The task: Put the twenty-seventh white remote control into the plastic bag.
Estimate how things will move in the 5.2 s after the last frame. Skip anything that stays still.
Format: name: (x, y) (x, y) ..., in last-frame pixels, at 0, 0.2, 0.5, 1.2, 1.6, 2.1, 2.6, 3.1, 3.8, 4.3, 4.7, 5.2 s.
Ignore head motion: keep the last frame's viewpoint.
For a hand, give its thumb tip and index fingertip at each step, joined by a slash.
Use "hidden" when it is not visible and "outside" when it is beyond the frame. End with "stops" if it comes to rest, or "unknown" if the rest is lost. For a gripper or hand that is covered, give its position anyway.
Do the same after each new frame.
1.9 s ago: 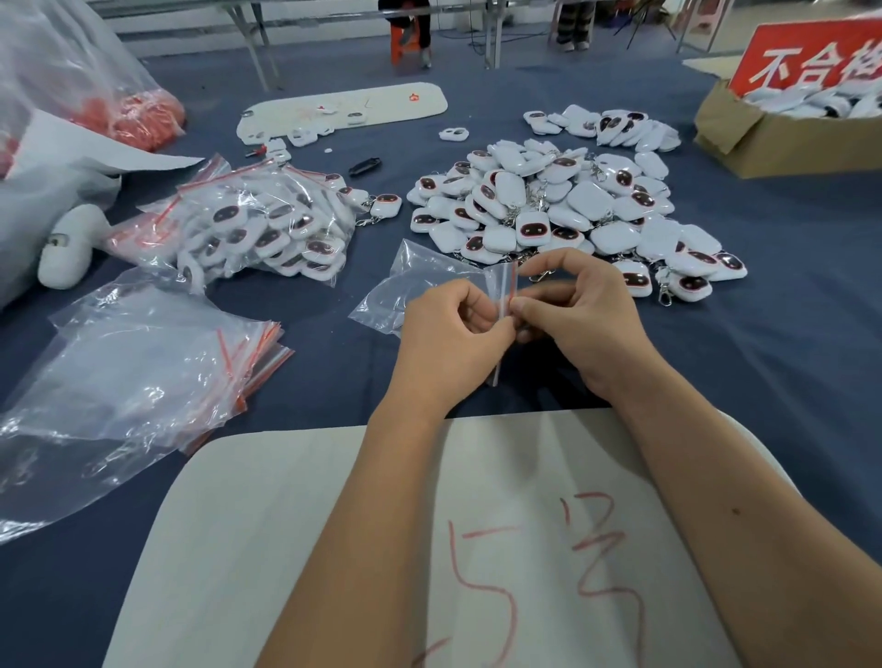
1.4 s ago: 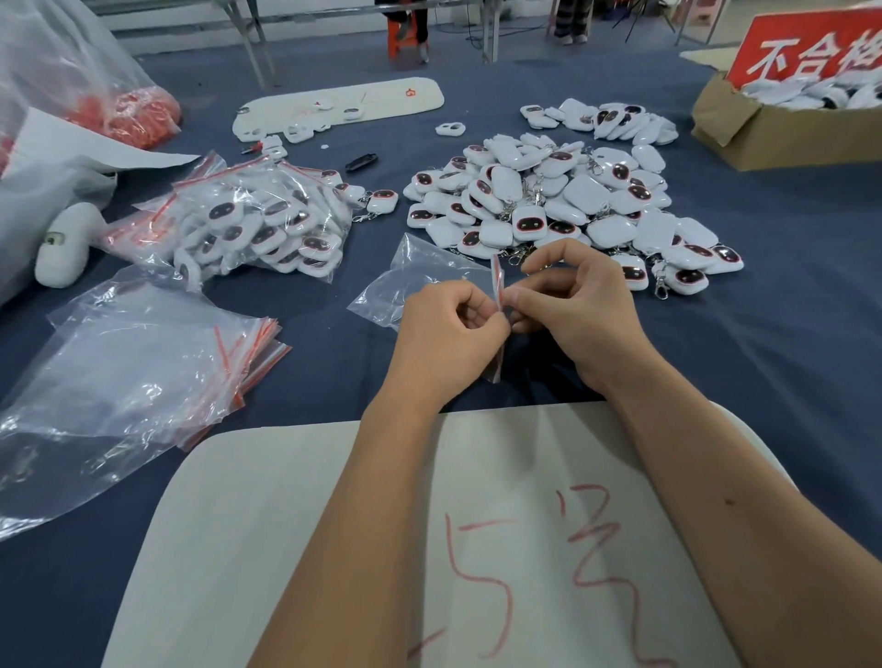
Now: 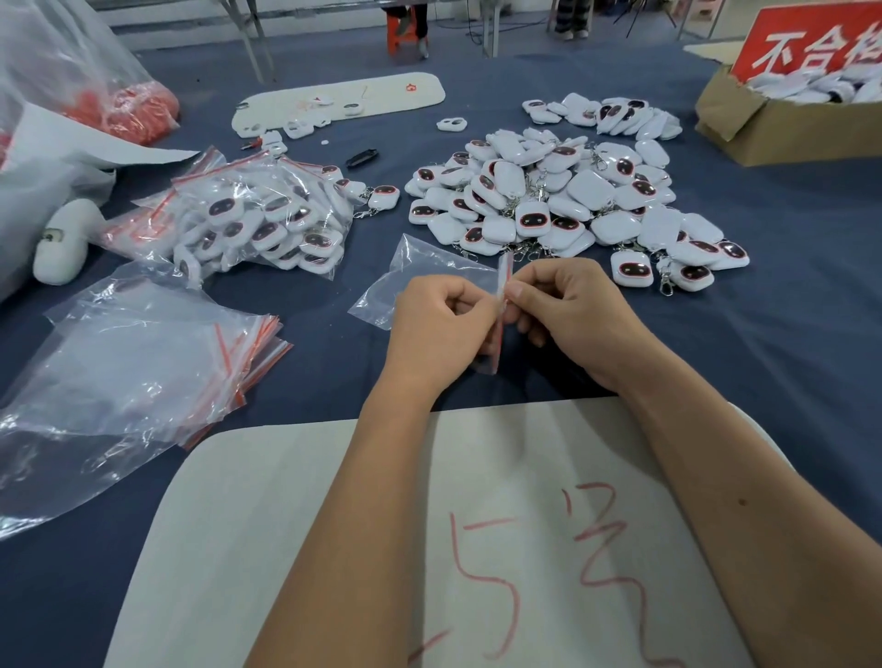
small clear zip bag: (425, 292) (425, 291) (425, 293) (426, 290) (427, 292) (445, 293) (431, 295) (454, 293) (432, 266) (440, 248) (448, 250) (371, 348)
left hand: (491, 304)/(493, 323) (503, 306)/(497, 321) (485, 307)/(496, 323) (504, 305)/(495, 324) (493, 305)/(503, 319) (501, 292)/(506, 316) (507, 269)/(500, 321) (480, 266)/(479, 305) (504, 277)/(481, 312) (472, 273)/(455, 302) (411, 275)/(398, 290) (451, 300)/(469, 272)
right hand: (510, 287)/(507, 310) (514, 291)/(508, 311) (508, 289)/(506, 307) (514, 292)/(507, 307) (501, 276)/(512, 312) (515, 270)/(520, 304) (502, 284)/(510, 316) (520, 275)/(532, 299) (504, 285)/(499, 282) (494, 283)/(500, 283) (514, 295)/(520, 275) (485, 297)/(487, 322)

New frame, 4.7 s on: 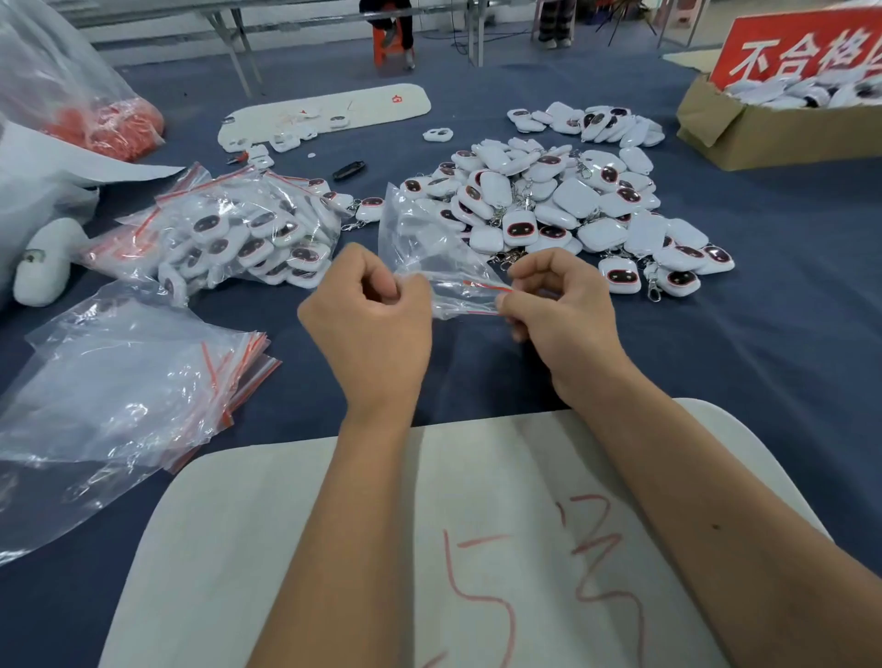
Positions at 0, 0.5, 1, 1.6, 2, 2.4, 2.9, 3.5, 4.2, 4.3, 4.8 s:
small clear zip bag: (436, 262) (359, 363) (412, 343) (425, 344) (418, 341) (418, 341) (418, 344) (413, 346) (413, 343) (405, 342) (403, 341)
white keychain remote: (620, 275) (620, 275) (545, 288) (518, 304) (487, 296) (490, 299) (484, 296) (479, 294) (497, 283) (501, 285) (505, 272)
left hand: (398, 289)/(386, 304) (439, 313)/(456, 285) (423, 261)/(428, 303) (479, 280)/(478, 298) (456, 296)/(470, 299) (458, 296)/(469, 302) (476, 289)/(473, 298) (472, 284)/(473, 294) (458, 266)/(467, 303) (458, 277)/(460, 303) (459, 303)/(447, 311)
right hand: (503, 305)/(508, 285) (474, 308)/(477, 333) (551, 311)/(541, 272) (501, 261)/(526, 297) (493, 308)/(483, 276) (493, 315)/(485, 281) (490, 312)/(477, 276) (490, 304)/(474, 272) (506, 280)/(495, 266) (511, 277)/(501, 263) (510, 268)/(504, 253)

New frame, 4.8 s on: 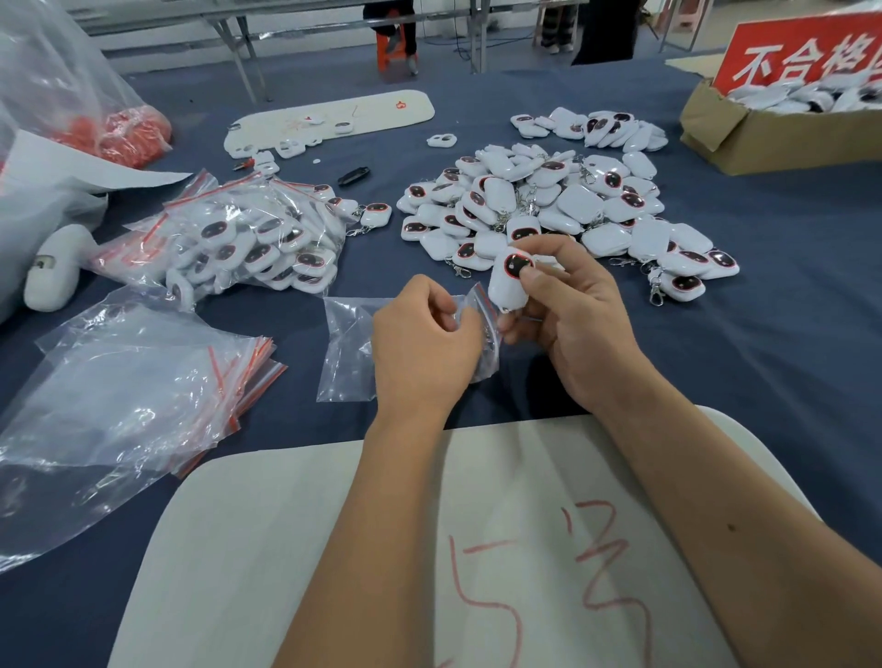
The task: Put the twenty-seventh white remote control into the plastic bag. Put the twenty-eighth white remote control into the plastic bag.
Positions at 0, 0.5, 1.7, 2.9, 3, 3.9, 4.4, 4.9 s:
small clear zip bag: (408, 346) (404, 348) (390, 335) (408, 336) (395, 339) (386, 341) stops
white keychain remote: (510, 278) (501, 271) (450, 317) (393, 344) (382, 346) (376, 351) stops
white keychain remote: (524, 229) (524, 229) (524, 229) (523, 239) (525, 240) (486, 310) (488, 307) (496, 295)
left hand: (463, 308)/(452, 316) (457, 314)/(453, 330) (460, 297)/(459, 314) (493, 316)/(487, 339) (479, 315)/(477, 333) (473, 291)/(477, 308) (473, 293)/(478, 302) (486, 309)/(486, 292)
right hand: (515, 274)/(509, 259) (508, 275)/(505, 263) (468, 320)/(451, 327) (514, 286)/(502, 253) (529, 288)/(519, 274) (500, 314)/(476, 289) (503, 312)/(479, 285) (508, 308)/(486, 277)

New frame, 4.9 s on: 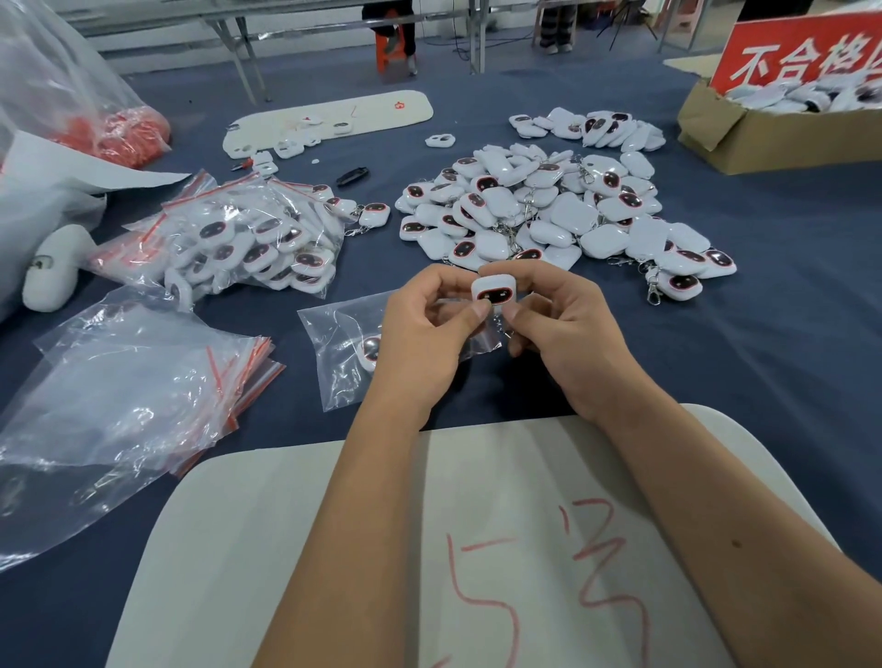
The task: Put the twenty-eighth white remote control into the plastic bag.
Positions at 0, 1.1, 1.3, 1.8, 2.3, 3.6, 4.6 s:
small clear zip bag: (382, 344) (382, 344) (382, 344) (382, 344) (382, 344) (361, 348) (381, 339)
white keychain remote: (375, 353) (375, 353) (375, 353) (375, 353) (375, 353) (345, 353) hidden
white keychain remote: (493, 295) (506, 310) (502, 308) (487, 311) (483, 304) (512, 285) hidden
left hand: (483, 308)/(483, 292) (497, 305)/(496, 302) (492, 307)/(493, 301) (479, 304)/(478, 306) (479, 292)/(478, 299) (456, 308)/(424, 315) (452, 287)/(447, 306)
right hand: (506, 308)/(483, 277) (515, 300)/(493, 299) (510, 299)/(490, 294) (499, 305)/(481, 296) (495, 305)/(475, 284) (508, 296)/(506, 269) (460, 328)/(450, 319)

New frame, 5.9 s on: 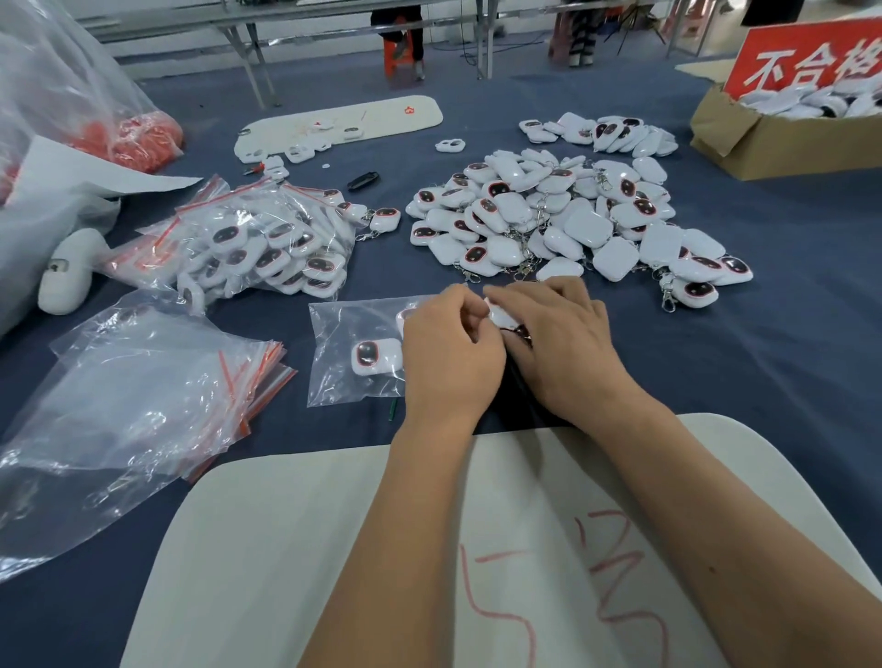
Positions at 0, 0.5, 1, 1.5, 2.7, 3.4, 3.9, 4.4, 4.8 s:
white keychain remote: (507, 320) (488, 310) (490, 311) (506, 321) (513, 291) (494, 325) hidden hidden hidden
left hand: (478, 325)/(489, 321) (469, 294)/(473, 297) (477, 297)/(481, 297) (496, 306)/(501, 304) (452, 305)/(449, 316) (462, 309)/(469, 324) (447, 279)/(449, 300) (451, 282)/(453, 300) (473, 293)/(474, 309)
right hand: (499, 329)/(491, 288) (491, 341)/(497, 250) (496, 337)/(492, 282) (510, 305)/(502, 297) (520, 300)/(514, 289) (508, 305)/(497, 311) (492, 321)/(447, 304) (478, 342)/(469, 333) (500, 313)/(488, 309)

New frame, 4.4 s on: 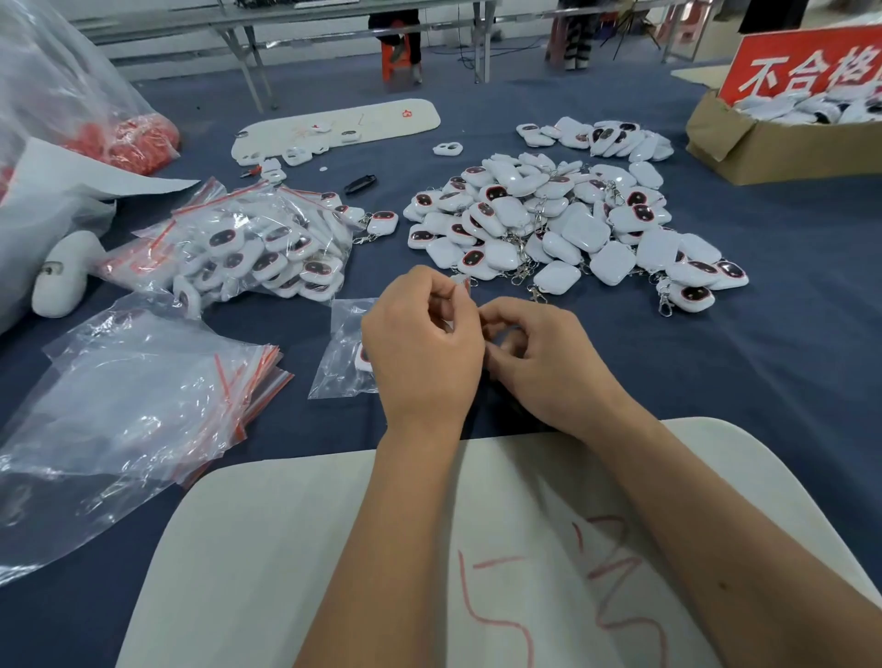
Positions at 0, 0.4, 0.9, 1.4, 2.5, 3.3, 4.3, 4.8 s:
small clear zip bag: (386, 348) (390, 346) (395, 346) (418, 346) (378, 354) stops
white keychain remote: (368, 357) (378, 355) (379, 356) (387, 354) (350, 363) stops
white keychain remote: hidden hidden hidden (433, 334) (392, 330) (392, 330) (392, 330) hidden
white keychain remote: hidden hidden hidden (432, 373) (394, 373) (394, 373) (394, 373) hidden
white keychain remote: (557, 278) (557, 278) (557, 278) (553, 296) (494, 308) (508, 311) (496, 302) (511, 297)
left hand: (449, 286)/(451, 304) (471, 297)/(472, 313) (464, 289)/(461, 308) (534, 331)/(527, 345) (477, 292)/(482, 299) (491, 297)/(490, 298) (479, 287)/(478, 293) (475, 309)/(414, 310)
right hand: (475, 346)/(466, 337) (498, 317)/(486, 313) (521, 321)/(490, 299) (539, 332)/(535, 275) (498, 318)/(496, 295) (517, 289)/(510, 301) (497, 312)/(494, 293) (509, 312)/(509, 288)

